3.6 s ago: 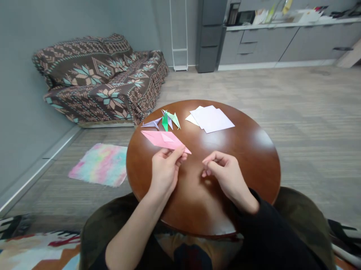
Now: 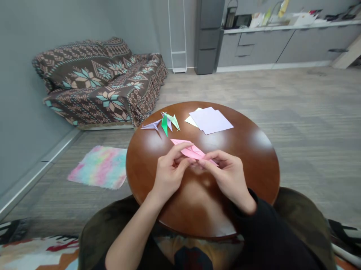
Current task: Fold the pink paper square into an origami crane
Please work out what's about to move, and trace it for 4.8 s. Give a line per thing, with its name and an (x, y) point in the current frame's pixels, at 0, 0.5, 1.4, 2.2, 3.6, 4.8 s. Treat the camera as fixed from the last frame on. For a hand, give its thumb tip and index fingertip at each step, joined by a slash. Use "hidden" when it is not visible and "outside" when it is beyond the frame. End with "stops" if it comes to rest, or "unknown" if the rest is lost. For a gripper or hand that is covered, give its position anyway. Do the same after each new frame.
pink origami paper: (192, 151) (192, 152) (193, 152) (199, 131) (194, 136) (193, 133)
left hand: (195, 157)/(193, 147) (195, 155)/(195, 158) (197, 155)/(191, 157) (203, 132)/(200, 136) (203, 129)/(202, 135) (196, 124)/(195, 128)
right hand: (200, 161)/(202, 164) (199, 160)/(204, 166) (200, 159)/(205, 166) (198, 132)/(201, 132) (200, 127)/(201, 131) (192, 131)/(192, 139)

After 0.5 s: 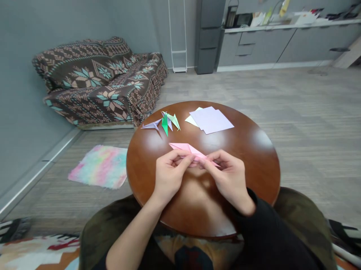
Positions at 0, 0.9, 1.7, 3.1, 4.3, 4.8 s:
pink origami paper: (192, 151) (193, 152) (200, 130) (194, 135) (193, 133) (195, 136)
left hand: (196, 155)/(195, 157) (198, 155)/(192, 157) (203, 132)/(201, 136) (203, 129)/(202, 134) (196, 124)/(195, 128) (194, 125)/(195, 128)
right hand: (199, 160)/(204, 166) (200, 159)/(205, 166) (199, 132)/(201, 131) (200, 127)/(202, 131) (193, 130)/(193, 138) (192, 131)/(194, 138)

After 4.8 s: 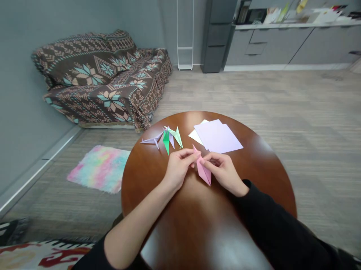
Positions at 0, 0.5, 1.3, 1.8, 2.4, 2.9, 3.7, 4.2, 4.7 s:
pink origami paper: (202, 167) (202, 167) (205, 169) (208, 172) (208, 172) (207, 166) (206, 163) (206, 165) (208, 170)
left hand: (202, 154)/(202, 155) (201, 152)/(200, 154) (202, 153)/(198, 153) (205, 157)/(202, 158) (195, 147)/(194, 150) (202, 152)/(200, 154) (200, 150)/(195, 150) (202, 152)/(196, 153) (206, 155)/(200, 155)

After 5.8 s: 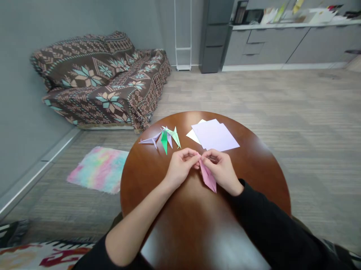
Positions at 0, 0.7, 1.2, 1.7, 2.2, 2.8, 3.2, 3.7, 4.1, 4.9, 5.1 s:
pink origami paper: (207, 173) (199, 162) (201, 165) (201, 164) (197, 160) (190, 158) (200, 173) (198, 148) (192, 151) (191, 148) (190, 149)
left hand: (204, 157)/(201, 158) (196, 151)/(195, 154) (201, 157)/(199, 161) (199, 155)/(197, 160) (201, 157)/(197, 162) (189, 150)/(188, 154) (210, 170)/(209, 172) (199, 151)/(198, 149) (194, 148)/(193, 156) (199, 152)/(191, 163) (199, 152)/(191, 164)
right hand: (201, 158)/(201, 161) (201, 158)/(201, 162) (201, 162)/(201, 164) (203, 161)/(202, 164) (201, 160)/(201, 164) (209, 155)/(209, 159) (202, 158)/(204, 161) (211, 149)/(213, 151) (198, 164)/(201, 166) stops

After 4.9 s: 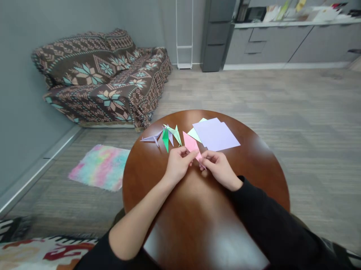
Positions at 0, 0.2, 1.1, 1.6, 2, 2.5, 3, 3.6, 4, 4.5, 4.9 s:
pink origami paper: (192, 146) (191, 146) (199, 158) (207, 156) (202, 157) (200, 157) (199, 160) (206, 153) (202, 155) (208, 145) (205, 146)
left hand: (200, 150)/(192, 160) (200, 150)/(192, 162) (206, 160)/(205, 164) (203, 159)/(200, 161) (196, 148)/(189, 142) (196, 149)/(192, 151) (184, 139)/(183, 143) (205, 154)/(200, 156) (200, 155)/(198, 157) (207, 157)/(205, 145) (195, 145)/(190, 149)
right hand: (199, 161)/(201, 165) (200, 162)/(201, 165) (203, 155)/(206, 160) (210, 148)/(212, 148) (202, 154)/(201, 156) (198, 157)/(200, 164) (197, 159)/(202, 165) (206, 148)/(207, 151) (202, 153)/(205, 156) (211, 144)/(212, 146) (201, 155)/(205, 159)

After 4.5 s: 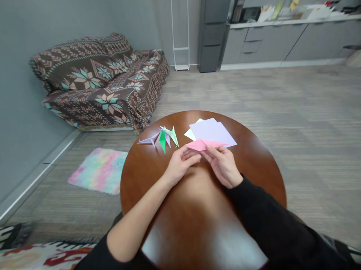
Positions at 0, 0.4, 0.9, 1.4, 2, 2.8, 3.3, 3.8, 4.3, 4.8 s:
pink origami paper: (203, 146) (200, 147) (195, 149) (186, 150) (204, 143) (198, 150) (198, 152) stops
left hand: (202, 158)/(200, 146) (190, 146)/(186, 150) (196, 157)/(193, 162) (195, 150)/(192, 151) (191, 148)/(185, 135) (197, 155)/(196, 151) (197, 154)/(196, 154) (199, 154)/(198, 155) stops
right hand: (206, 145)/(207, 147) (197, 155)/(201, 160) (204, 154)/(202, 151) (195, 154)/(200, 158) (210, 144)/(214, 144) (200, 160)/(201, 151) (200, 158)/(203, 160) (200, 159)/(203, 159) (198, 158)/(204, 161) (198, 155)/(208, 160)

